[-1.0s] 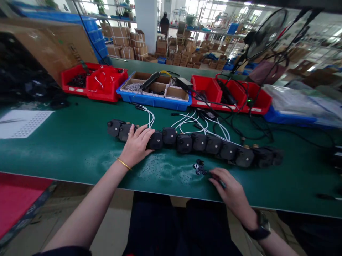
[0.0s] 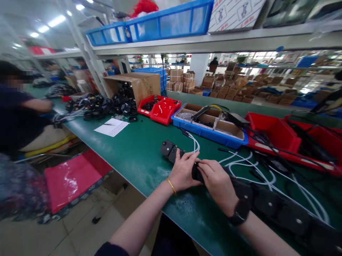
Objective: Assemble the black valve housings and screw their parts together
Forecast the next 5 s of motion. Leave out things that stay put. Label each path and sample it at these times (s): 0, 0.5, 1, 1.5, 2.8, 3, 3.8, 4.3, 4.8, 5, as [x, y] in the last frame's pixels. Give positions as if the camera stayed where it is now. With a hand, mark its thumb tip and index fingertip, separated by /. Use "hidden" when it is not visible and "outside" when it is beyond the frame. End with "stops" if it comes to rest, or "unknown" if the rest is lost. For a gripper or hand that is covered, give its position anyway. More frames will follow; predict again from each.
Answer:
black valve housing: hidden hidden hidden hidden [190, 162] [190, 157] [185, 154] [187, 157] [189, 164] [189, 164]
small black cap: hidden hidden hidden hidden [244, 199] [197, 157] hidden hidden hidden hidden
left hand: [206, 184]/[202, 154] [204, 188]/[202, 153] [204, 186]/[201, 154] [202, 181]/[206, 161] [188, 171]/[193, 153] [190, 169]/[192, 148] [189, 161]/[191, 145] [192, 167]/[192, 146] [159, 155]/[163, 149] [167, 157]/[167, 146]

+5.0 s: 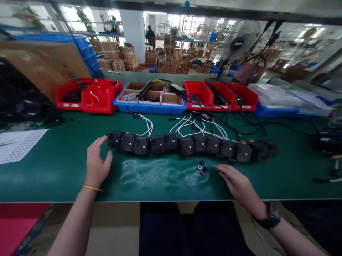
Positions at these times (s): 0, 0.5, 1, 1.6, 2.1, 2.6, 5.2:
left hand: [111, 151]/[107, 138] [123, 154]/[120, 135] [123, 151]/[124, 131] [123, 148]/[122, 131] [125, 150]/[123, 133] [126, 149]/[125, 133] [97, 175]/[94, 171]
right hand: [222, 174]/[216, 168] [207, 177]/[205, 173] [122, 140]/[120, 141] [118, 137]/[117, 138] [118, 136]/[119, 135] [125, 140]/[122, 136] [202, 174]/[200, 170]

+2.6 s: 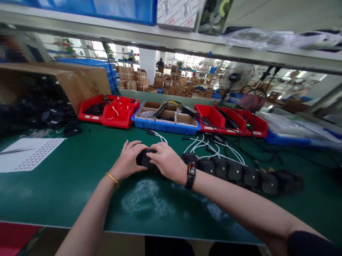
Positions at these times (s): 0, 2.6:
left hand: [147, 166]/[148, 149] [121, 194]/[115, 189]
right hand: [154, 156]/[151, 152] [232, 204]/[226, 199]

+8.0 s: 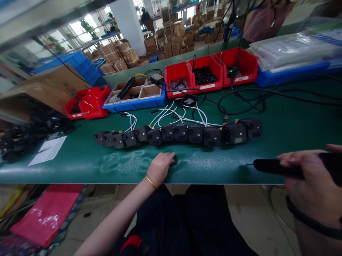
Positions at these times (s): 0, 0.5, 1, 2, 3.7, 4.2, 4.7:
black electric screwdriver: [297, 168] [309, 169] [321, 170] outside hidden hidden [291, 159]
black valve housing: [254, 128] [254, 128] [254, 128] [255, 126] [249, 121] [252, 125] [252, 125]
left hand: [172, 160]/[176, 155] [162, 164]/[164, 161] [166, 159]/[167, 161] [251, 124]/[256, 118] [253, 125]/[260, 123] [165, 162]/[167, 159] [170, 154]/[169, 157]

